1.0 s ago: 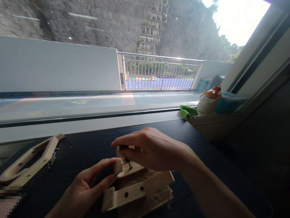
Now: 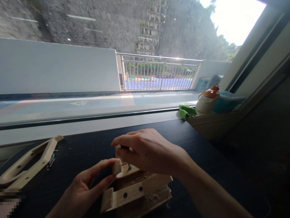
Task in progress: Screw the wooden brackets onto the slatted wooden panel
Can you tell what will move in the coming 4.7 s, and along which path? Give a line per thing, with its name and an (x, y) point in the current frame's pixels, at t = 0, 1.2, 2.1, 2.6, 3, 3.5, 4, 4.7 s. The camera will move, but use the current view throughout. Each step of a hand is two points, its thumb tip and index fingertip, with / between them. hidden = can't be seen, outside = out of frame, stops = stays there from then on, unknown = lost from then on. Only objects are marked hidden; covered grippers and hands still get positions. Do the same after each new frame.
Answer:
right hand: (121, 151)/(116, 152) (121, 146)/(118, 150) (126, 152)/(117, 152) (117, 156)/(106, 152) (120, 145)/(118, 142) (118, 149)/(117, 147) (122, 158)/(110, 151) (119, 154)/(111, 150)

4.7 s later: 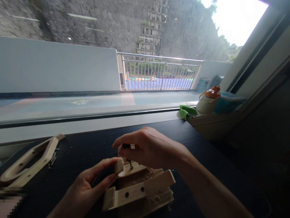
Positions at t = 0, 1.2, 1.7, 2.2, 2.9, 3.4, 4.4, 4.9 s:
slatted wooden panel with brackets: (141, 183) (137, 180) (137, 180) (137, 179) stops
black-handled screwdriver: (127, 150) hidden hidden hidden hidden hidden (125, 164) (127, 162)
left hand: (113, 175)/(117, 160) (116, 175)/(122, 163) stops
right hand: (120, 153)/(113, 149) (126, 157)/(129, 163) (126, 162)/(128, 167) (126, 160)/(130, 165) (131, 165)/(132, 167) (125, 162)/(130, 166) (127, 159)/(127, 164) (129, 157)/(130, 160)

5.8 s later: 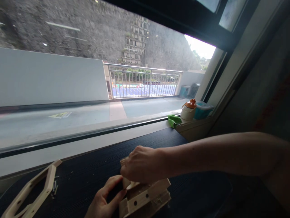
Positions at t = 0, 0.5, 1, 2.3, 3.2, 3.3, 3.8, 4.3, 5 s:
right hand: (132, 172)/(133, 176) (137, 169)/(136, 165) (140, 170)/(144, 173) (139, 170)/(140, 177) (132, 167)/(132, 169) (133, 162)/(134, 163) (135, 175)/(140, 179) (132, 176)/(131, 175) (137, 173)/(133, 170)

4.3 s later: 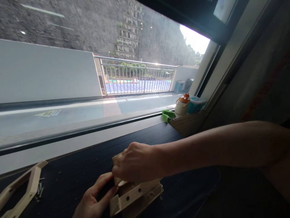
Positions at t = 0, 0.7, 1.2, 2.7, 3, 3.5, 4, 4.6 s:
slatted wooden panel with brackets: (135, 187) (135, 184) (135, 184) (89, 183) (79, 175) (77, 176) (77, 178) (75, 179)
black-handled screwdriver: hidden (128, 174) (127, 173) (117, 161) (119, 169) (111, 173) (108, 177) (102, 177)
left hand: (117, 186)/(119, 174) (117, 185)/(120, 174) (118, 185)/(120, 175) (78, 189)/(76, 177) (65, 180)/(59, 175) (63, 184)/(59, 178) (68, 188)/(67, 175) (69, 192)/(68, 177)
right hand: (122, 174)/(122, 173) (127, 170)/(124, 167) (123, 166)/(125, 166) (123, 164)/(119, 157) (122, 170)/(120, 167) (116, 173)/(113, 173) (115, 178)/(107, 179) (111, 180)/(100, 180)

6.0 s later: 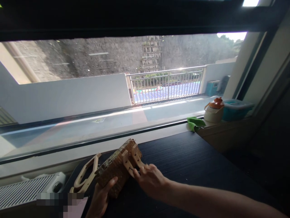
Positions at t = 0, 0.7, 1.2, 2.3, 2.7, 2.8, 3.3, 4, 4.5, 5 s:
slatted wooden panel with brackets: (118, 168) (107, 158) (119, 168) (118, 169) (118, 169) (118, 169) (120, 169) stops
black-handled screwdriver: (134, 170) (138, 165) (136, 166) (134, 171) (133, 171) (137, 174) (136, 172) (137, 170) (138, 169) (137, 167)
left hand: (116, 176)/(115, 166) (104, 174)/(101, 161) (112, 166)/(110, 163) (116, 170)/(111, 167) (116, 172)/(114, 168) (116, 172)/(114, 168) (118, 173)/(116, 169) stops
right hand: (141, 179)/(134, 172) (136, 166)/(131, 162) (141, 167)/(139, 168) (138, 175)/(136, 174) (138, 178)/(135, 177) (138, 175)/(136, 174) (140, 180)/(135, 174) (142, 178)/(136, 172) (139, 172)/(136, 168) (144, 173)/(139, 172)

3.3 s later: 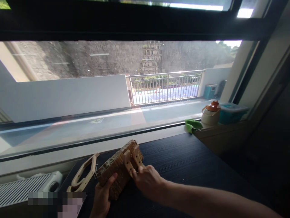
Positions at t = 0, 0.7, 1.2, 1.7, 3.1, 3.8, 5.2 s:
black-handled screwdriver: (134, 171) (135, 170) (136, 168) (135, 167) (136, 168) (140, 167) (137, 168)
right hand: (138, 179)/(133, 174) (140, 178)/(134, 172) (137, 172)/(134, 168) (142, 172)/(137, 171) (141, 177)/(134, 172) (138, 171)/(138, 165) (142, 173)/(140, 174)

